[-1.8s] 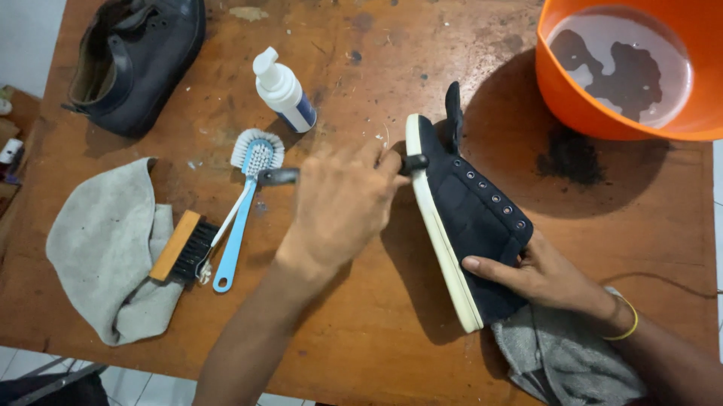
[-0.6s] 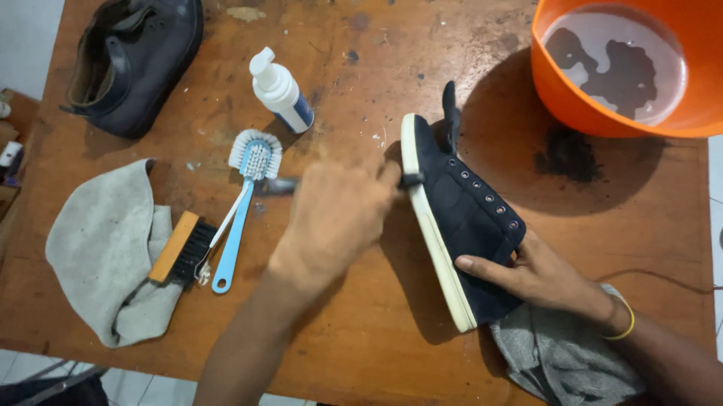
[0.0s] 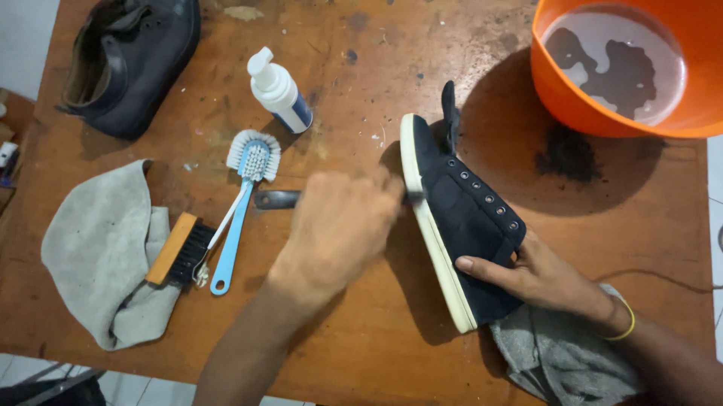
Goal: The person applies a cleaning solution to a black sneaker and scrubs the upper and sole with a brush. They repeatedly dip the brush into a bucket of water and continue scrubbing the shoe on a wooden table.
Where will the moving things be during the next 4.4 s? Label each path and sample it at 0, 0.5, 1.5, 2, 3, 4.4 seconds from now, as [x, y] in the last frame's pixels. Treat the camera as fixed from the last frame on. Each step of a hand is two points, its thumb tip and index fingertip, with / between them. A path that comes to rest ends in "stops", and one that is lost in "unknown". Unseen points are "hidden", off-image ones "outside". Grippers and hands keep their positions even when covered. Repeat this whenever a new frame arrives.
small black-handled brush: [339, 198] [336, 184] [339, 138] [355, 155] [352, 185] [365, 199]
left hand: [383, 208]/[391, 199] [390, 203]/[382, 186] [418, 171]/[397, 142] [434, 174]/[421, 157] [439, 209]/[421, 184] [440, 217]/[433, 207]
right hand: [462, 256]/[452, 225] [461, 255]/[451, 230] [465, 254]/[454, 201] [468, 255]/[456, 210] [465, 252]/[454, 206] [464, 259]/[452, 203]

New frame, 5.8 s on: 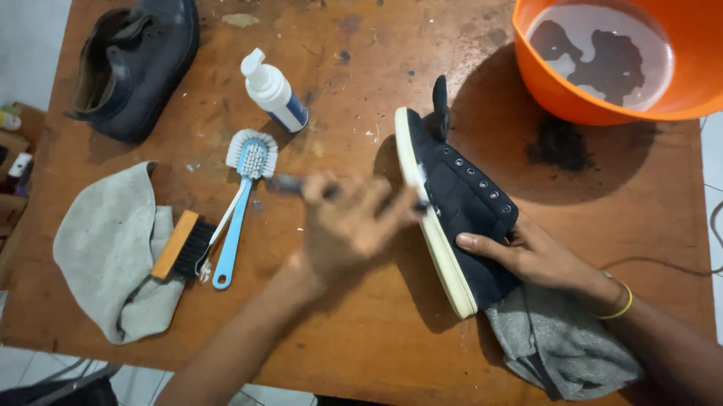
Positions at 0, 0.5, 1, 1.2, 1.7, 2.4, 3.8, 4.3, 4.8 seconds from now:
small black-handled brush: [349, 195] [357, 198] [333, 163] [365, 217] [361, 207] [344, 173] [352, 189] [378, 224] [339, 171]
left hand: [426, 211]/[423, 190] [430, 221]/[429, 196] [408, 178]/[400, 153] [430, 241]/[435, 223] [424, 226]/[431, 212] [409, 198]/[416, 175] [416, 211]/[421, 196] [438, 255]/[441, 232] [411, 193]/[408, 167]

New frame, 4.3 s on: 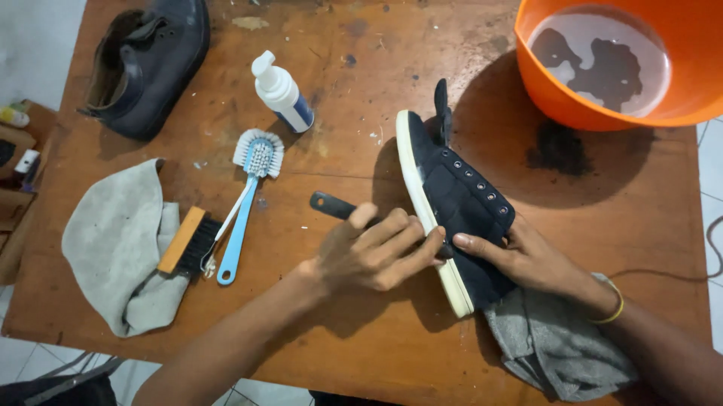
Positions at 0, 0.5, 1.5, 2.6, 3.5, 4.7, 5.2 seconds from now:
small black-handled brush: [382, 226] [346, 174] [347, 177] [373, 217] [377, 235] [374, 233] [353, 210]
left hand: [440, 255]/[443, 233] [414, 195]/[412, 171] [418, 200]/[411, 172] [430, 224]/[437, 217] [432, 229]/[438, 226] [431, 232]/[436, 230] [421, 215]/[419, 208]

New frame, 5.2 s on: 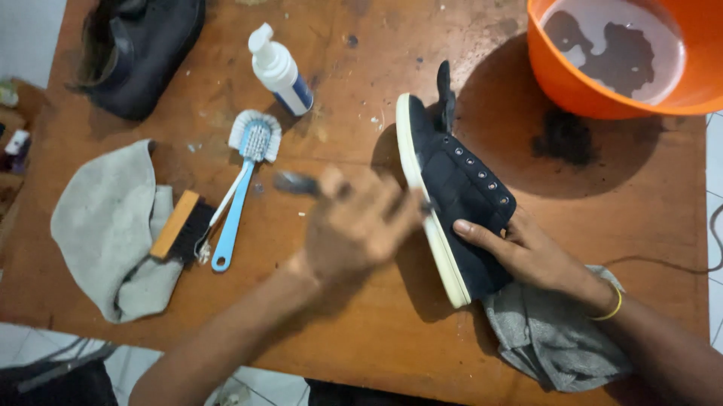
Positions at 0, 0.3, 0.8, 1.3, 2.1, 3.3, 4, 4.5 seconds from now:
small black-handled brush: [354, 195] [351, 191] [362, 205] [357, 198] [338, 168] [366, 213] [381, 237] [350, 196]
left hand: [425, 201]/[423, 194] [424, 201]/[416, 191] [428, 219]/[430, 202] [423, 207]/[428, 194] [410, 182]/[408, 160] [442, 226]/[430, 215] [446, 247]/[448, 238] [426, 206]/[418, 190]
right hand: [461, 218]/[446, 203] [463, 220]/[448, 201] [462, 220]/[443, 192] [464, 219]/[447, 195] [459, 218]/[446, 195] [461, 223]/[449, 185] [464, 219]/[449, 198] [459, 216]/[441, 194]

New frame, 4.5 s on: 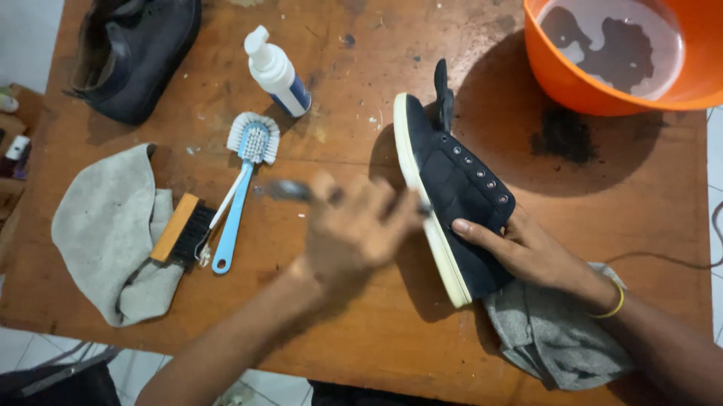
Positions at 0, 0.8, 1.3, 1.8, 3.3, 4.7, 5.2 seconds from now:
small black-handled brush: [349, 198] [379, 233] [341, 187] [380, 234] [345, 196] [344, 202] [368, 229]
left hand: [425, 207]/[417, 191] [444, 246]/[449, 232] [419, 195]/[412, 174] [440, 241]/[448, 231] [416, 210]/[406, 187] [428, 205]/[408, 190] [439, 240]/[431, 226]

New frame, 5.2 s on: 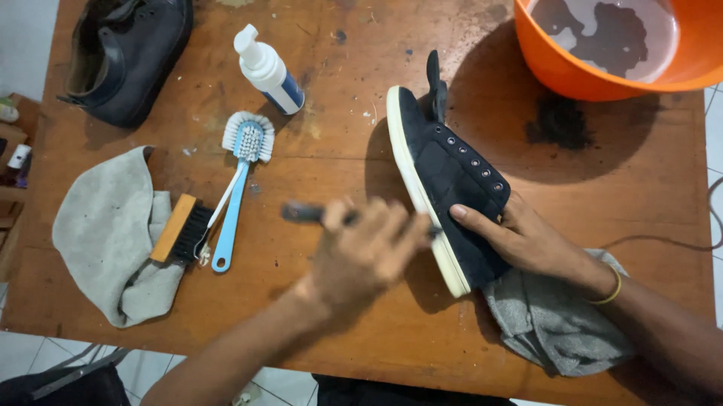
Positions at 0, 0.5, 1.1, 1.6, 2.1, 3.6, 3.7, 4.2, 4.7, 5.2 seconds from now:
black sneaker with white sole: [448, 187] [447, 187] [450, 187] [451, 187] [450, 187] [425, 140] stops
small black-handled brush: [361, 221] [324, 145] [325, 69] [335, 163] [351, 208] [287, 141] [291, 134] [263, 118] [320, 177] [302, 151]
left hand: [433, 230]/[425, 216] [410, 150]/[382, 139] [395, 85]/[374, 79] [418, 164]/[389, 147] [427, 212]/[418, 186] [364, 147]/[348, 125] [367, 137]/[354, 118] [344, 113]/[326, 99] [400, 169]/[382, 156] [377, 148]/[361, 132]
right hand: [455, 209]/[441, 185] [454, 207]/[441, 174] [455, 208]/[443, 183] [456, 208]/[442, 183] [456, 209]/[443, 191] [421, 144]/[419, 161] [418, 150]/[421, 158] [432, 183]/[423, 150] [431, 183]/[422, 166] [436, 183]/[429, 175]

